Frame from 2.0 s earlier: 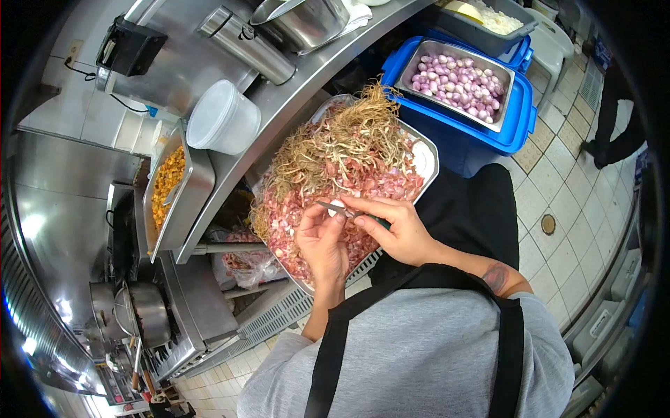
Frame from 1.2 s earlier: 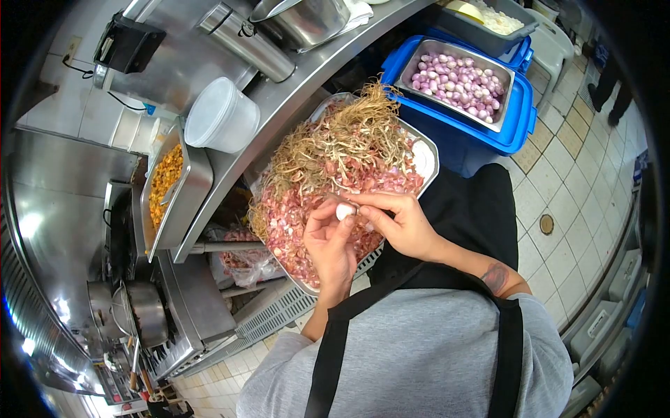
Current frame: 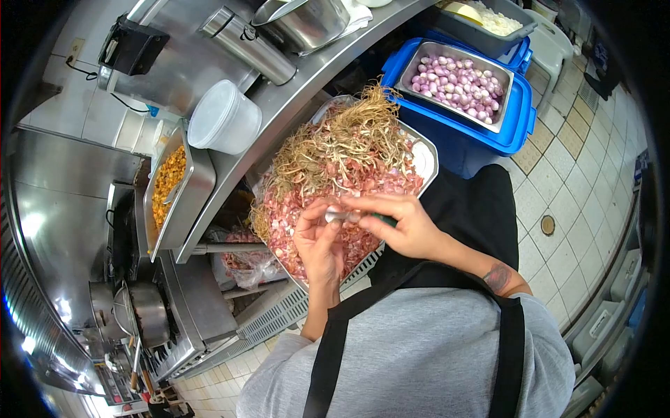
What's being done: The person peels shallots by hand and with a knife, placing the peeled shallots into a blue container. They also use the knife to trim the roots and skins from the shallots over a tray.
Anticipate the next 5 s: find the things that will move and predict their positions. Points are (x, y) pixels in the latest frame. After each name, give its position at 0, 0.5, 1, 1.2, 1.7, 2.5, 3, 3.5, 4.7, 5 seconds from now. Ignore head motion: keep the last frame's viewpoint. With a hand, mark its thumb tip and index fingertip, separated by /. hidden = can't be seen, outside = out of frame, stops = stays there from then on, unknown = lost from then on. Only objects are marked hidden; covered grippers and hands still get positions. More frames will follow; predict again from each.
pale peeled shallot: (334, 214) (340, 221) (338, 215) (340, 217) (346, 219) (342, 217) (345, 222) (350, 225) (349, 219) (346, 217)
left hand: (338, 224)/(324, 209) (344, 229)/(329, 215) (340, 225)/(325, 211) (342, 228)/(326, 213) (347, 227)/(335, 214) (345, 227)/(329, 214) (349, 228)/(332, 219) (352, 232)/(339, 219) (351, 228)/(338, 215) (348, 224)/(335, 212)

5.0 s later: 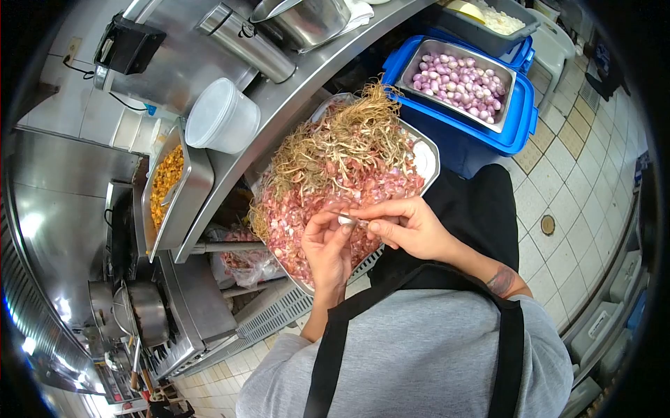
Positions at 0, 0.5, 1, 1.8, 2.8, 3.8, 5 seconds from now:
green-handled paring knife: (364, 222) (370, 216) (376, 199) (355, 228) (363, 225) (360, 229) (369, 202)
left hand: (349, 226)/(335, 214) (355, 231)/(341, 221) (342, 228)/(332, 212) (343, 226)/(326, 213) (332, 223)/(330, 205) (338, 226)/(330, 205) (341, 230)/(329, 204)
right hand: (372, 228)/(356, 214) (377, 223)/(360, 214) (379, 207)/(367, 191) (367, 234)/(349, 215) (368, 231)/(353, 212) (368, 233)/(351, 213) (375, 212)/(362, 200)

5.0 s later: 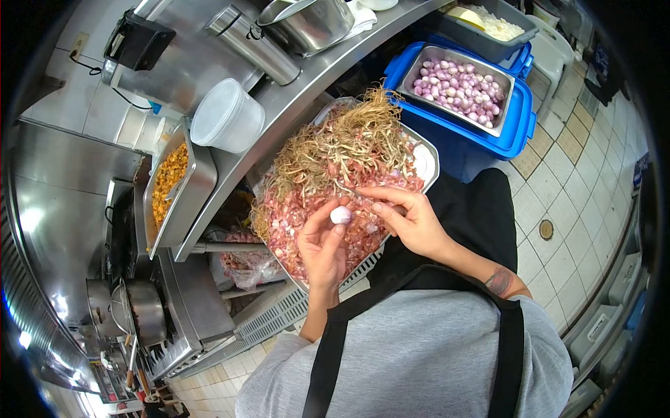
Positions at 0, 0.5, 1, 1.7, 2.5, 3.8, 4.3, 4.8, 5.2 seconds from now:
green-handled paring knife: (371, 200) (373, 201) (366, 216) (395, 189) (396, 169) (395, 179) stops
pale peeled shallot: (340, 215) (342, 219) (346, 222) (386, 180) hidden hidden hidden hidden hidden
left hand: (343, 226)/(332, 201) (338, 227)/(337, 203) (341, 231)/(340, 210) (389, 181)/(389, 161) (333, 163)/(337, 162) (361, 177)/(349, 148) (362, 173)/(354, 146) (343, 165)/(342, 141) (323, 170)/(318, 156)
right hand: (376, 209)/(364, 197) (379, 210)/(366, 192) (375, 219)/(357, 205) (394, 198)/(391, 186) (402, 183)/(403, 172) (401, 186)/(403, 178) stops

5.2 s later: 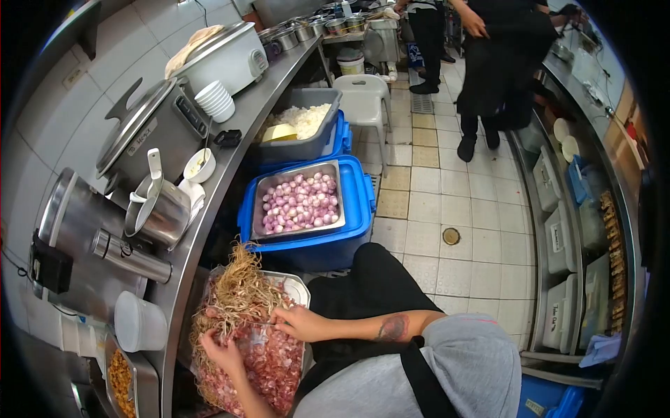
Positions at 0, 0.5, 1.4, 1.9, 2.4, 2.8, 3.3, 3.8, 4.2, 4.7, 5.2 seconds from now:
green-handled paring knife: (272, 323) (270, 321) (243, 358) (246, 356) (245, 354) (245, 352) (248, 347) (237, 344) (236, 362) (240, 366) (243, 348)
pink-skinned shallot: hidden hidden hidden (224, 362) (235, 363) (233, 363) (235, 357) (223, 358) (225, 363) (234, 371) (231, 354)
left hand: (225, 339)/(215, 330) (235, 353)/(228, 357) (226, 357)/(237, 357) (220, 360)/(225, 359) (240, 361)/(236, 358) (238, 357)/(234, 357) (241, 353)/(234, 349) (226, 362)/(216, 354) (230, 367)/(222, 365) (246, 372)/(229, 374) (236, 358)/(220, 347)
right hand: (279, 325)/(277, 319) (279, 326)/(277, 320) (241, 356)/(236, 355) (239, 354)/(242, 360) (237, 351)/(240, 358) (240, 355)/(235, 354) (240, 345)/(239, 347) (241, 350)/(227, 341) (246, 366)/(226, 354) (248, 368)/(236, 359) (245, 350)/(239, 349)

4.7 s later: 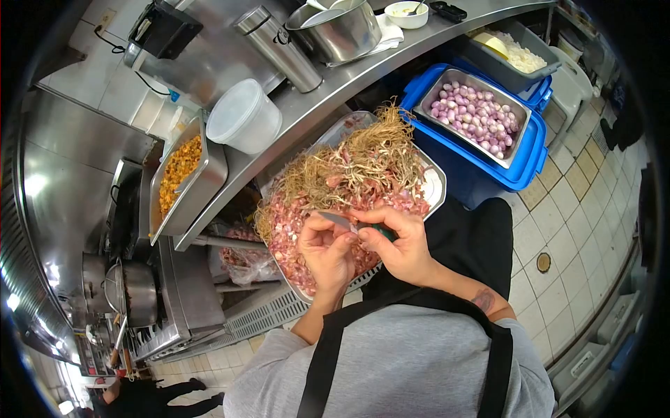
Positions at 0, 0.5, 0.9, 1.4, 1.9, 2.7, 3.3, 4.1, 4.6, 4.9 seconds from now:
green-handled paring knife: (356, 227) (366, 208) (378, 195) (357, 222) (378, 200) (379, 201) (363, 223) (361, 206) (357, 223) (378, 223)
pink-skinned shallot: (341, 227) (344, 204) (344, 217) (341, 217) (343, 211) (343, 214) (345, 223) (333, 210) (342, 214) (351, 216)
left hand: (353, 236)/(332, 226) (348, 213)/(337, 190) (349, 223)/(339, 200) (349, 227)/(338, 204) (344, 219)/(335, 197) (343, 223)/(338, 199) (351, 230)/(342, 205) (330, 216)/(328, 196) (345, 221)/(334, 202) (353, 223)/(344, 203)
right hand: (364, 236)/(358, 216) (368, 211)/(359, 206) (377, 198)/(370, 186) (369, 230)/(355, 208) (383, 206)/(376, 182) (383, 209)/(375, 188) (372, 230)/(357, 216) (370, 220)/(360, 197) (365, 234)/(354, 210) (378, 219)/(363, 206)

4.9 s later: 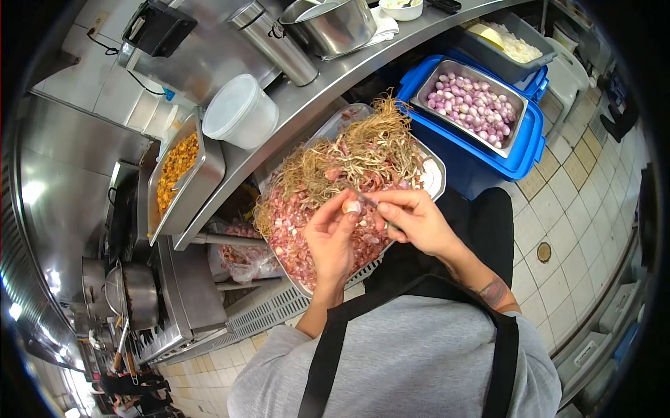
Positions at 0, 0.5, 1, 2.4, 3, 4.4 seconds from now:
left hand: (355, 214)/(345, 194) (350, 215)/(337, 191) (358, 220)/(347, 196) (358, 219)/(346, 200) (364, 224)/(355, 203) (349, 212)/(342, 191)
right hand: (380, 209)/(364, 196) (377, 223)/(363, 194) (378, 218)/(361, 206) (377, 212)/(360, 200) (377, 217)/(366, 195) (387, 200)/(371, 188)

